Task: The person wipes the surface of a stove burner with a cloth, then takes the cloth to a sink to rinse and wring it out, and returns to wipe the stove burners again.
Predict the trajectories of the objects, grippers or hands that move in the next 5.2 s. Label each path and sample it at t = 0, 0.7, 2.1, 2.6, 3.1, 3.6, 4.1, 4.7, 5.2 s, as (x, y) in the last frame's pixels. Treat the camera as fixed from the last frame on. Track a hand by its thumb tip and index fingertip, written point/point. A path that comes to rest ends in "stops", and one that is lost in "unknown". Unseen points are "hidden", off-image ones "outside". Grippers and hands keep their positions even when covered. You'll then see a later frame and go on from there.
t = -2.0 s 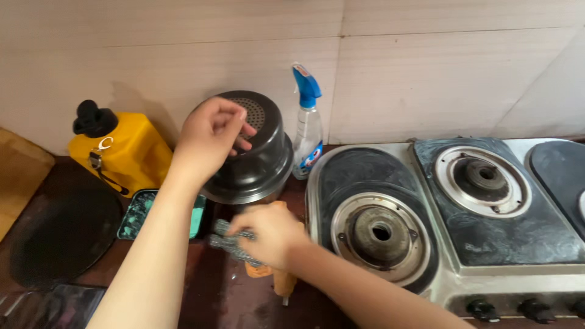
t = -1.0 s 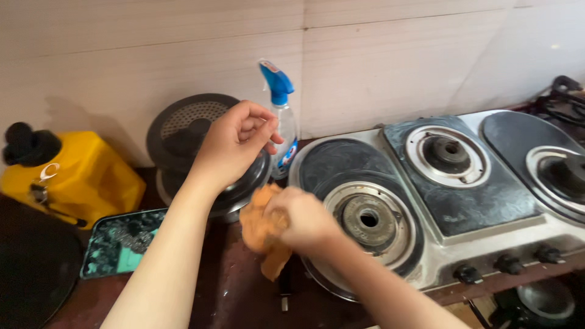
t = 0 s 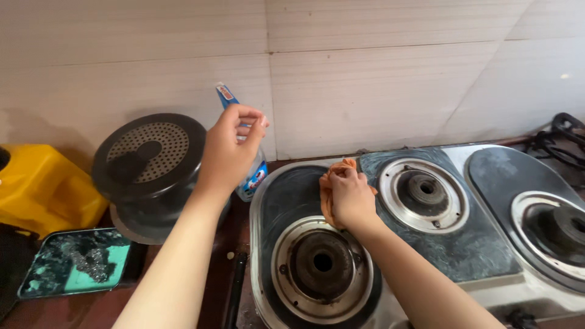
orange cloth: (335, 186) (286, 179) (280, 189) (270, 181) (265, 193) (258, 205) (342, 210) (323, 180) (356, 225)
left hand: (263, 121)/(260, 116) (257, 127)/(254, 122) (237, 126)/(234, 122) (237, 139)/(234, 133) (228, 139)/(224, 136) (225, 138)/(217, 139) (242, 151)/(238, 151) (256, 169)/(253, 167) (283, 153)/(279, 153)
right hand: (331, 197)/(334, 184) (284, 203)/(284, 199) (300, 203)/(276, 201) (286, 195)/(270, 192) (275, 225)/(252, 237) (274, 203)/(259, 207) (360, 209)/(340, 212) (335, 185)/(322, 178) (377, 232)/(364, 229)

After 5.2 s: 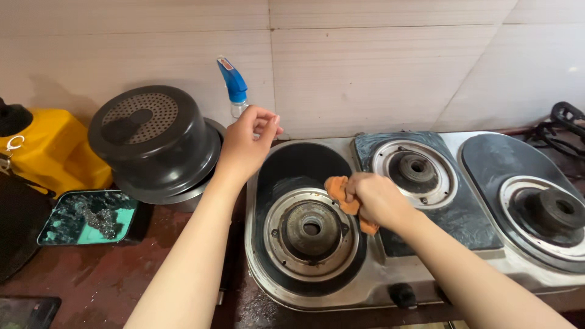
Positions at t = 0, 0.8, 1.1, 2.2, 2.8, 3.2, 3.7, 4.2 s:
orange cloth: (346, 196) (339, 157) (344, 177) (275, 185) (288, 178) (337, 184) (268, 199) (262, 195)
left hand: (277, 120)/(274, 121) (275, 130)/(273, 130) (268, 132)/(266, 135) (238, 177)/(242, 166) (228, 176)/(222, 162) (224, 173)/(221, 166) (222, 172)/(222, 166) (219, 173)/(218, 165)
right hand: (367, 206)/(355, 203) (343, 168)/(332, 158) (353, 186)/(343, 182) (293, 185)/(278, 192) (303, 192)/(299, 193) (309, 180)/(316, 174) (271, 202)/(273, 211) (272, 196)/(274, 200)

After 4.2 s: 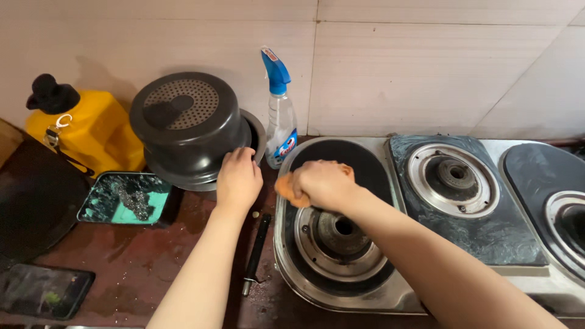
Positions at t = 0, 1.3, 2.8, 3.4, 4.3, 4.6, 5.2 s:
orange cloth: (292, 189) (272, 226) hidden hidden hidden hidden hidden
left hand: (252, 164)/(252, 156) (237, 170)/(242, 163) unknown
right hand: (303, 190)/(305, 195) (286, 216)/(278, 229) unknown

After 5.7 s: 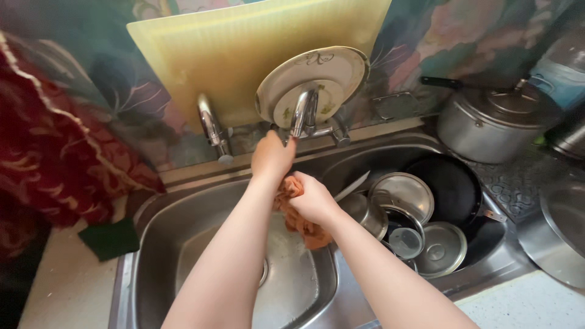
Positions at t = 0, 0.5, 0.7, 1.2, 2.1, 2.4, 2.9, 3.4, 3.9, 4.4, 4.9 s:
orange cloth: (300, 210) (246, 172) (238, 138) (194, 98) (129, 14) (96, 27) (86, 19) (78, 22) (68, 13) (70, 18) (63, 20)
chrome tap handle: (279, 137) (226, 99) outside stops
left hand: (295, 139)/(278, 143) (244, 106)/(237, 120) (220, 81)/(221, 100) (165, 74)/(179, 88) (140, 15)/(136, 24) outside/(70, 4) outside/(68, 0) outside/(55, 11) outside (42, 2)/(60, 22) outside
right hand: (292, 202)/(289, 193) (235, 149)/(239, 141) (231, 107)/(235, 113) (187, 80)/(195, 86) outside (87, 9)/(94, 18) outside/(65, 7) outside/(64, 6) outside/(50, 4) outside outside

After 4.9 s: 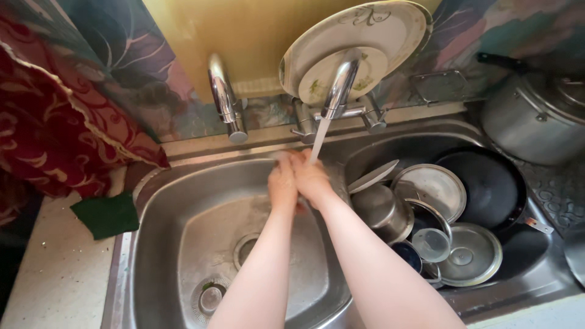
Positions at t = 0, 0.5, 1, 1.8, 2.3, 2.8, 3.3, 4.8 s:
orange cloth: (300, 201) (306, 192) (312, 191) (300, 201) (301, 189) (300, 209) (300, 192) (305, 190)
left hand: (284, 154)/(292, 163) (291, 165)/(273, 154) (296, 154)/(302, 166) (290, 159)/(290, 170) (281, 181)/(272, 168) (285, 171)/(286, 183) (282, 174)/(279, 174) (285, 159)/(297, 167)
right hand: (294, 157)/(295, 160) (292, 166)/(289, 160) (298, 157)/(300, 168) (288, 159)/(291, 164) (295, 161)/(294, 168) (283, 175)/(294, 176) (296, 174)/(299, 176) (289, 158)/(296, 171)

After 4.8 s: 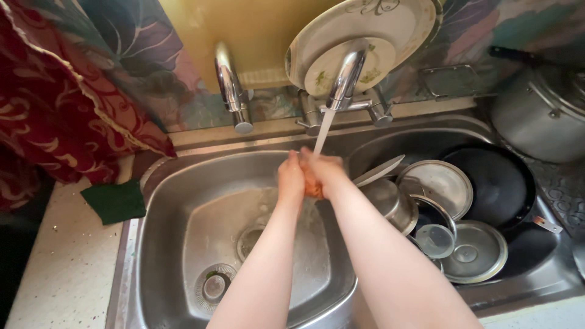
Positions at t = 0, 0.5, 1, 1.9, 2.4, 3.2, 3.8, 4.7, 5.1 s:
orange cloth: (312, 183) (315, 187) (308, 175) (315, 177) (311, 184) (312, 187) (299, 198) (297, 187) (296, 192)
left hand: (293, 152)/(304, 159) (296, 146)/(295, 156) (286, 148)/(299, 162) (315, 143)/(312, 153) (313, 155)/(306, 165) (310, 184)/(317, 190) (298, 202)/(294, 193) (288, 181)/(292, 160) (294, 196)/(291, 192)
right hand: (297, 150)/(303, 163) (296, 145)/(299, 155) (294, 146)/(294, 157) (310, 154)/(308, 148) (276, 134)/(281, 129) (297, 212)/(310, 179) (296, 221)/(301, 215) (289, 207)/(295, 198) (292, 213)/(304, 211)

